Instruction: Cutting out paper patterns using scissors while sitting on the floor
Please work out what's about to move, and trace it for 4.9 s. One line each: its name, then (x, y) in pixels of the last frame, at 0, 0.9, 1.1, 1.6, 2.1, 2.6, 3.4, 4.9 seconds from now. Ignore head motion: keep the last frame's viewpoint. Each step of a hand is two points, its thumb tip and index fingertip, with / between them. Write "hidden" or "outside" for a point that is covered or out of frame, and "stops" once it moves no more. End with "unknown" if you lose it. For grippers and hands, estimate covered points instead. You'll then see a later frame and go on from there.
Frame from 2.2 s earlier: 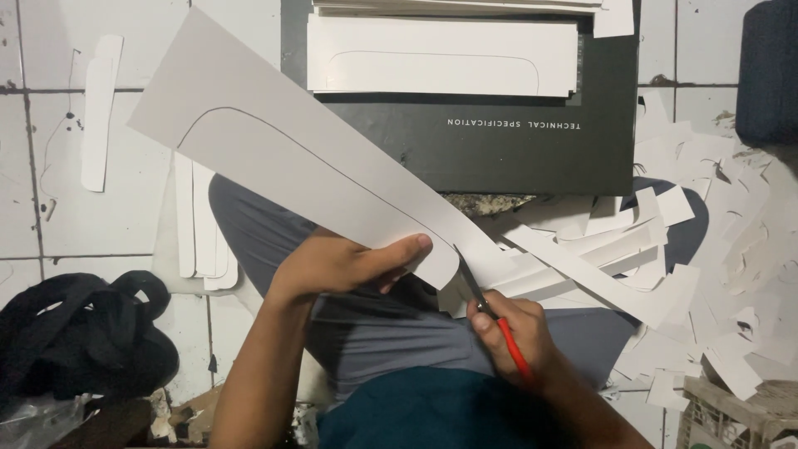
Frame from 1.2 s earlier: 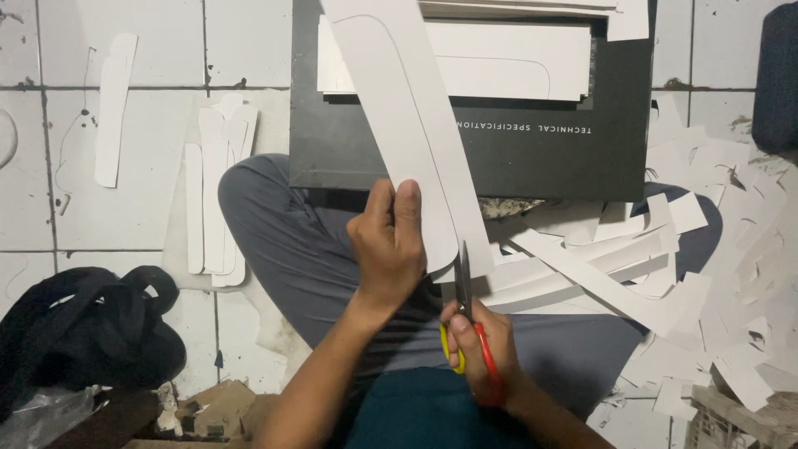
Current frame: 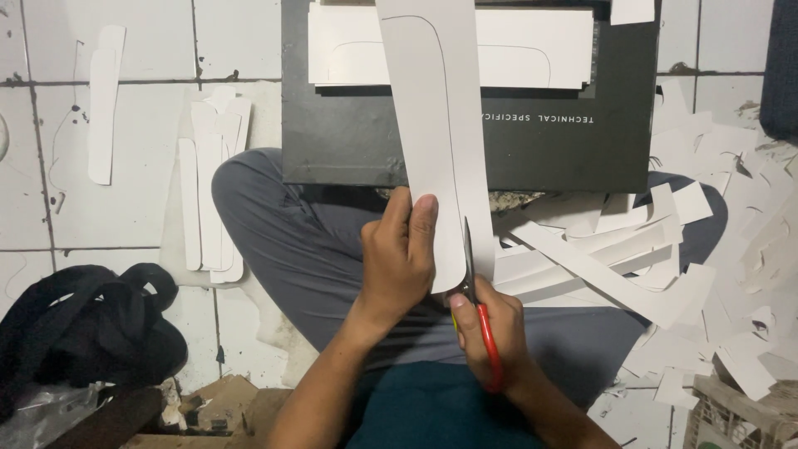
scissors with red and yellow handles: (473, 297) (479, 300) (492, 295) (498, 303) (498, 302) (488, 313) (495, 314) (519, 296)
white paper pattern sheet with traced outline: (439, 140) (437, 154) (464, 172) (470, 181) (463, 183) (449, 233) (465, 254) (504, 294)
left hand: (429, 201)/(426, 222) (428, 207)/(435, 228) (451, 234)/(443, 261) (459, 246)/(448, 273) (455, 246)/(447, 272) (428, 221)/(419, 242) (444, 237)/(432, 261) (485, 202)/(464, 230)
right hand: (458, 298)/(453, 313) (455, 304)/(448, 302) (469, 296)/(464, 293) (469, 291)/(469, 288) (471, 292)/(472, 301) (453, 314)/(454, 306) (456, 309)/(460, 291) (486, 288)/(484, 268)

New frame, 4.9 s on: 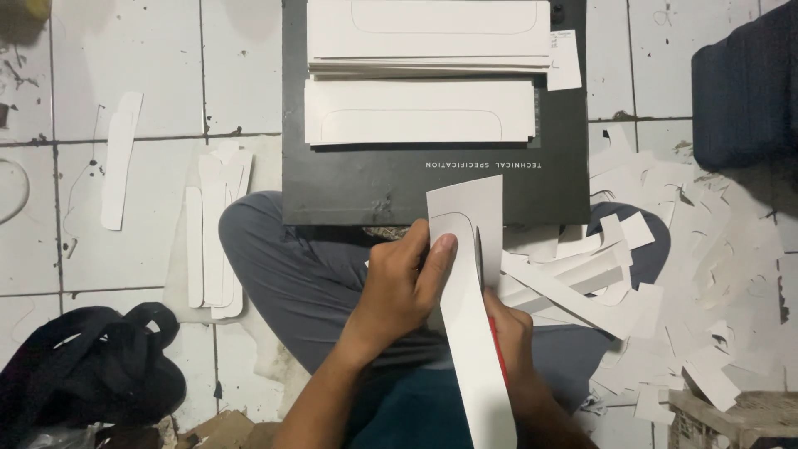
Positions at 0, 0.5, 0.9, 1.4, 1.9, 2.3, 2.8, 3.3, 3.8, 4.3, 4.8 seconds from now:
scissors with red and yellow handles: (491, 321) (486, 308) (492, 289) (526, 258) (490, 278) (472, 273) (479, 265) (482, 268) (481, 268) (489, 274) (509, 279)
white paper pattern sheet with traced outline: (469, 317) (465, 301) (469, 314) (438, 311) (408, 264) (431, 284) (443, 282) (436, 282) (418, 276) (407, 282) (421, 308)
long white paper offcut strip: hidden hidden (505, 201) (525, 203) (504, 192) stops
left hand: (449, 241)/(434, 265) (445, 227)/(434, 252) (461, 232)/(458, 245) (456, 231)/(444, 260) (425, 213)/(422, 232) (437, 222)/(438, 241) (446, 219)/(449, 240) (448, 228)/(444, 241) (442, 226)/(433, 242) (443, 231)/(429, 249) (417, 238)/(460, 235)
right hand: (462, 315)/(460, 297) (453, 308)/(459, 299) (458, 285)/(461, 274) (527, 247)/(493, 249) (475, 272)/(457, 266) (454, 266)/(442, 272) (464, 260)/(455, 276) (471, 262)/(454, 270) (470, 266)/(455, 278) (478, 272)/(466, 286) (503, 276)/(480, 290)

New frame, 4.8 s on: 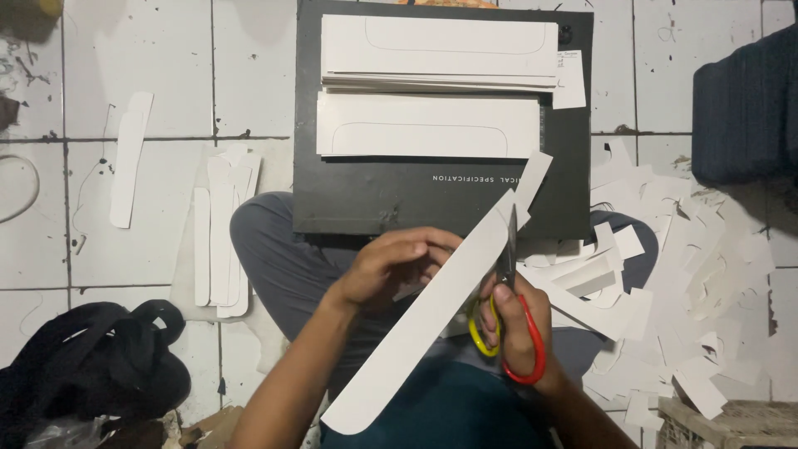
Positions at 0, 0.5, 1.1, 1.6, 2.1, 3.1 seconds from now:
scissors with red and yellow handles: (509, 291) (475, 299) (481, 289) (483, 293) (483, 296) (470, 297)
white paper pattern sheet with traced outline: (424, 318) (389, 284) (378, 298) (376, 302) (365, 294) (331, 280)
left hand: (422, 251)/(463, 247) (453, 248)/(450, 264) (451, 258)/(451, 276) (454, 261)/(456, 270) (450, 262)/(448, 275) (420, 261)/(418, 276)
right hand: (504, 288)/(481, 299) (463, 292)/(449, 298) (470, 282)/(454, 290) (474, 287)/(455, 292) (472, 290)/(454, 298) (460, 288)/(444, 300)

